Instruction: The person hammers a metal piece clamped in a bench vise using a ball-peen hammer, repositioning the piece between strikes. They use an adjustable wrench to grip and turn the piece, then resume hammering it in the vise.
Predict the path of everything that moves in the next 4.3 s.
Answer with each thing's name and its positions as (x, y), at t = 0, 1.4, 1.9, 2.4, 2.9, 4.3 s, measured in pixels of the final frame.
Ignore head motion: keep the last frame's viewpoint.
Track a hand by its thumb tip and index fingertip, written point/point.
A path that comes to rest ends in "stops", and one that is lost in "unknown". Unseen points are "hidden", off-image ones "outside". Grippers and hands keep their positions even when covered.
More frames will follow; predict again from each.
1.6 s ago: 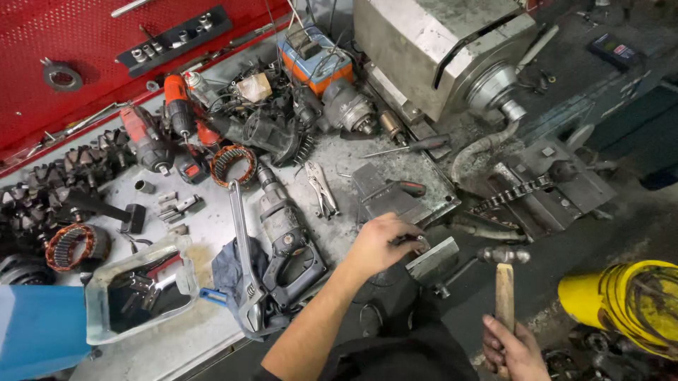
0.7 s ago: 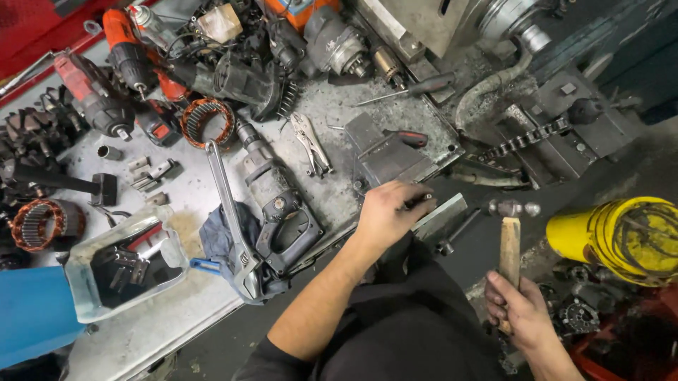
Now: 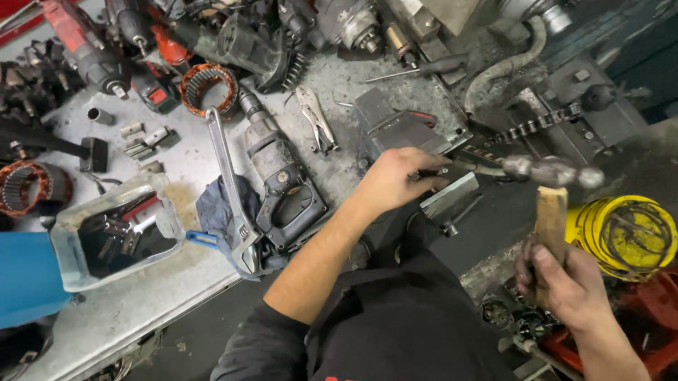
ball-peen hammer with wooden handle: (551, 217) (531, 194) (512, 199) (539, 198) (554, 187) (641, 163)
small dark metal piece: (434, 173) (441, 173) (442, 173) (442, 172) (439, 172) (449, 178)
left hand: (443, 188)/(447, 166) (448, 190)/(446, 167) (442, 184)/(446, 168) (444, 182)/(444, 163) (445, 181)/(445, 166) (365, 241)/(363, 234)
right hand: (538, 250)/(527, 262) (523, 231)/(545, 243) (505, 236)/(544, 257) (513, 236)/(547, 252) (536, 232)/(541, 236) (528, 223)/(552, 199)

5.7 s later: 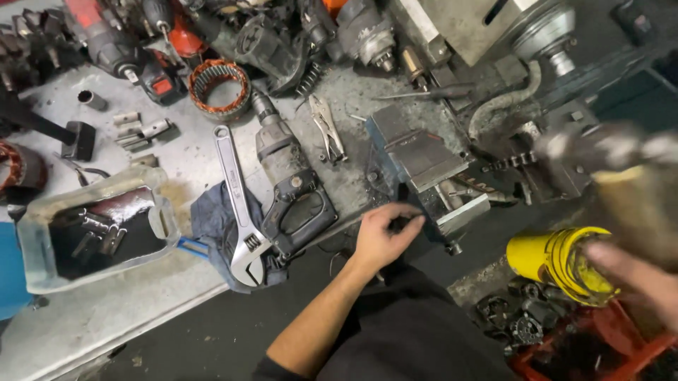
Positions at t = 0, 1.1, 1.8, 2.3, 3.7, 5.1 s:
ball-peen hammer with wooden handle: (632, 201) (656, 181) (536, 212) (554, 212) (521, 235) (562, 218)
left hand: (420, 221)/(417, 212) (401, 228)/(398, 222) (396, 235)/(395, 230) (400, 232)/(398, 226) (419, 203)/(415, 196) (411, 213)/(408, 207)
right hand: (588, 250)/(585, 225) (586, 231)/(569, 245) (534, 262)/(568, 279) (547, 265)/(559, 272) (511, 267)/(537, 283) (526, 237)/(528, 261)

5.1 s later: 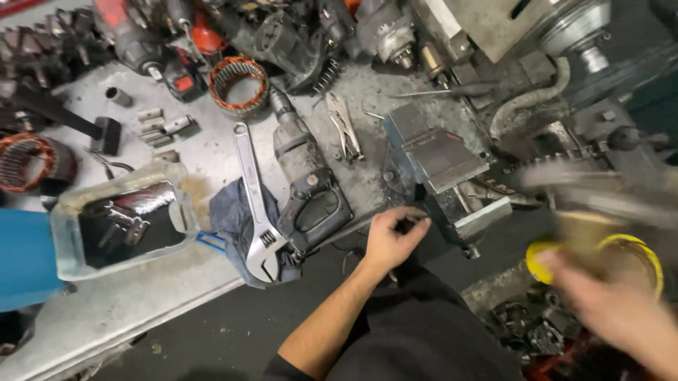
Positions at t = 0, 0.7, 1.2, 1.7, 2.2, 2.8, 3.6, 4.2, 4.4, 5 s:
ball-peen hammer with wooden handle: (585, 233) (593, 227) (623, 210) (631, 204) (642, 205) (545, 162) (446, 113) (466, 116) stops
large silver adjustable wrench: (255, 203) (255, 203) (255, 203) (255, 203) (255, 203) (255, 203) (260, 196) (250, 200) (246, 190) (454, 352)
left hand: (426, 222)/(423, 216) (424, 225)/(420, 220) (421, 227)/(417, 222) (420, 231)/(417, 225) (421, 236)/(418, 230) (370, 218)/(362, 211) (275, 221)/(253, 221) (261, 214)/(248, 221) (263, 204)/(242, 217) (436, 344)/(444, 352)
right hand: (545, 251)/(548, 275) (568, 275)/(576, 280) (572, 257)/(579, 263) (590, 263)/(582, 257) (563, 252)/(570, 263) (544, 200)/(570, 212) (454, 136)/(469, 118) (575, 176)/(577, 163) (600, 214)/(601, 204) (456, 285)/(443, 264)

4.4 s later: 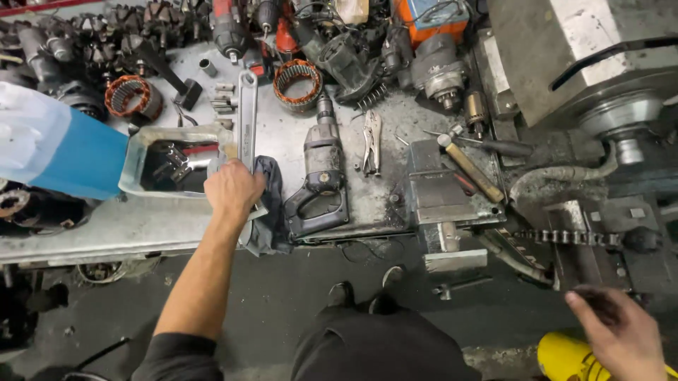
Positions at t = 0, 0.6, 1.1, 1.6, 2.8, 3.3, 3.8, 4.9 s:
large silver adjustable wrench: (245, 153) (314, 320) (380, 335) (426, 334) (507, 287) (550, 310) (544, 324) (534, 377)
small dark metal piece: (453, 237) (453, 237) (453, 237) (453, 237) hidden hidden (443, 234) (437, 230)
left hand: (258, 172)/(238, 176) (311, 320)/(317, 331) (342, 220)/(402, 266) (414, 225)/(472, 275) (465, 248)/(470, 253) (446, 242)/(429, 221) (442, 237)/(447, 224) (433, 232)/(447, 220)
right hand: (573, 303)/(581, 294) (361, 286)/(349, 259) (386, 368)/(410, 347) (422, 316)/(435, 343) (496, 273)/(500, 293) (532, 293)/(536, 303) (534, 312)/(534, 309) (531, 360)/(527, 366)

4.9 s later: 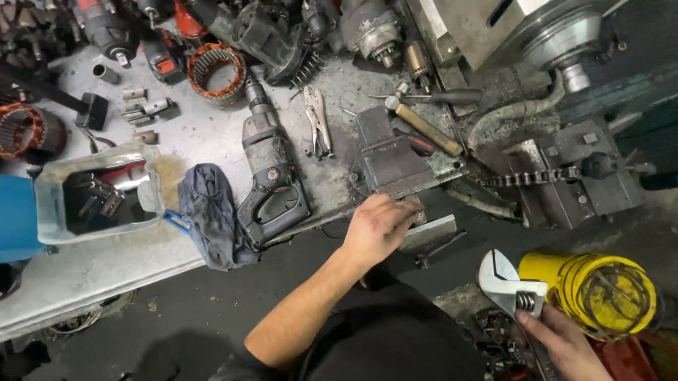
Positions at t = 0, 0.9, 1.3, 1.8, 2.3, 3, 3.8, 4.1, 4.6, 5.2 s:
large silver adjustable wrench: (530, 328) (526, 320) (531, 296) (510, 262) (516, 251) (526, 237) (517, 205) (518, 204) (511, 202) (509, 203)
small dark metal piece: (411, 217) (416, 220) (412, 222) (403, 225) (401, 230) (412, 236) (429, 228) (430, 227) (425, 226) (421, 225)
left hand: (408, 224)/(419, 210) (419, 224)/(419, 210) (415, 231)/(419, 216) (415, 270)/(406, 216) (420, 286)/(404, 218) (431, 264)/(407, 221) (449, 265)/(423, 204) (446, 263)/(423, 205) (440, 259)/(419, 205) (436, 256)/(416, 203)
right hand: (524, 310)/(521, 314) (520, 298)/(516, 311) (506, 273)/(515, 289) (488, 254)/(491, 256) (488, 244)/(514, 259) (500, 236)/(518, 243) (489, 200)/(514, 206) (493, 201)/(510, 206) (490, 197)/(499, 194) (490, 206)/(506, 207)

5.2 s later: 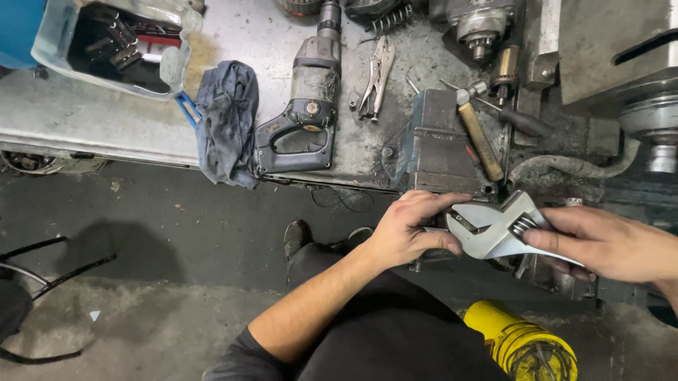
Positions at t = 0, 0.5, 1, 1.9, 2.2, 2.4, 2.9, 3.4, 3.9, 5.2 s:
large silver adjustable wrench: (542, 243) (542, 245) (543, 254) (519, 301) (530, 276) (536, 267) (540, 247) (546, 234) (546, 233) (517, 300)
small dark metal piece: (463, 221) (463, 221) (466, 224) (463, 237) (465, 230) (466, 228) (464, 227) (467, 226) (468, 224) (457, 231)
left hand: (460, 257)/(468, 199) (473, 281)/(475, 199) (480, 273)/(481, 203) (450, 279)/(484, 226) (461, 279)/(485, 219) (469, 277)/(486, 213) (481, 273)/(483, 204) (489, 267)/(483, 200) (487, 263)/(486, 197) (440, 265)/(485, 223)
right hand: (524, 237)/(534, 246) (530, 233)/(530, 245) (518, 236)/(531, 251) (517, 262)/(509, 298) (506, 248)/(526, 287) (509, 235)/(531, 275) (515, 236)/(538, 255) (517, 222)/(547, 239) (514, 219)/(524, 231) (488, 275)/(488, 281)

